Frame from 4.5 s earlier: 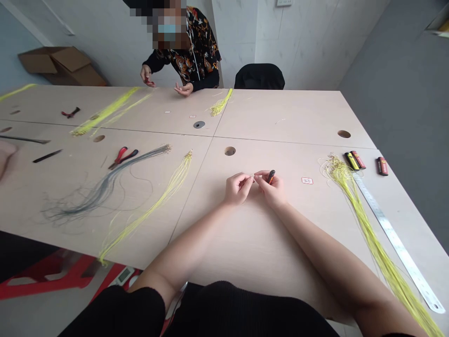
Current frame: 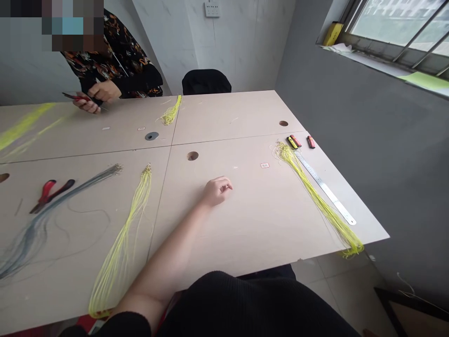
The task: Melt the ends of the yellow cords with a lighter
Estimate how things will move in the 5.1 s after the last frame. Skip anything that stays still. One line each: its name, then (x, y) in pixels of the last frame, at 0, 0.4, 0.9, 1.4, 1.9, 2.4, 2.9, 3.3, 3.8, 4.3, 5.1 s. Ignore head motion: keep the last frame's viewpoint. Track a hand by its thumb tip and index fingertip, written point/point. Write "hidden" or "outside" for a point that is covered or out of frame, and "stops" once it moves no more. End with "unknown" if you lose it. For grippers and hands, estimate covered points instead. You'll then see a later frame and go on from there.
black and orange lighter: hidden hidden (308, 141) (298, 142) (288, 143) (240, 156) (232, 161) (232, 162) (231, 162) stops
left hand: (228, 190)/(230, 193) (228, 189)/(231, 192) (229, 190)/(232, 193) (229, 190)/(233, 193) (230, 191)/(234, 194) (226, 186)/(230, 189) (226, 188)/(229, 191) (169, 172)/(168, 172) (144, 180)/(141, 181) (148, 178)/(144, 180) (155, 168)/(156, 168)

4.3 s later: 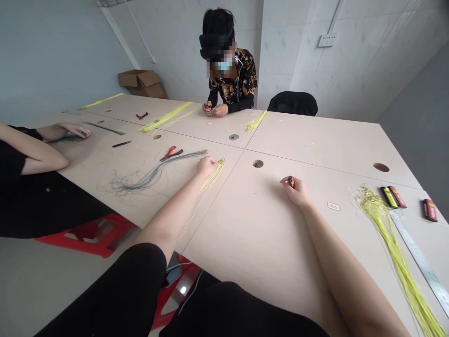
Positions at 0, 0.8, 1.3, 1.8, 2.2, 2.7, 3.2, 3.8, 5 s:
black and orange lighter: (291, 182) (289, 183) (298, 182) (291, 186) (291, 187) (284, 189) (281, 190) (293, 184) (291, 184)
thin yellow cord: hidden (229, 157) (268, 190) (269, 187) (267, 186) (269, 188) (269, 189) (274, 190) (277, 192)
left hand: (219, 165)/(215, 165) (229, 160)/(230, 161) (266, 189)/(267, 187) (266, 185)/(266, 183) (265, 185)/(266, 183) (266, 187)/(267, 184) (268, 187)/(267, 187) (270, 193)/(268, 195) (277, 196)/(273, 197)
right hand: (283, 184)/(280, 184) (282, 184)/(280, 185) (289, 182)/(287, 181) (284, 187)/(279, 185) (279, 188)/(278, 188) (275, 192)/(272, 191) (272, 192)/(271, 193) (278, 184)/(279, 187) (277, 189)/(277, 190)

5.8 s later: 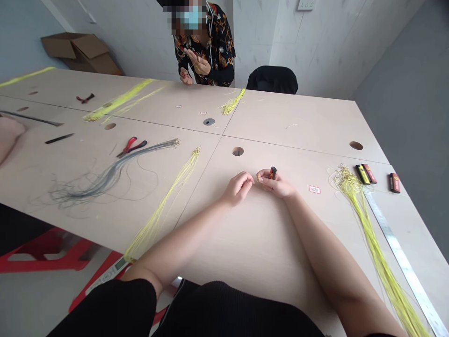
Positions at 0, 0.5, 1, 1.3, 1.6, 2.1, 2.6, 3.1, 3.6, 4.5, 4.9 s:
black and orange lighter: (273, 173) (272, 173) (271, 173) (270, 173) (269, 172) stops

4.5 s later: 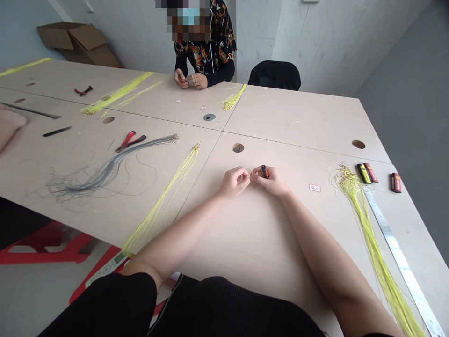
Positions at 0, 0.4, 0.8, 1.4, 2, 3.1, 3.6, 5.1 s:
left hand: (248, 177)/(245, 181) (248, 176)/(245, 182) (249, 178)/(246, 183) (250, 178)/(246, 176) (255, 184)/(250, 174) (251, 179)/(246, 182) stops

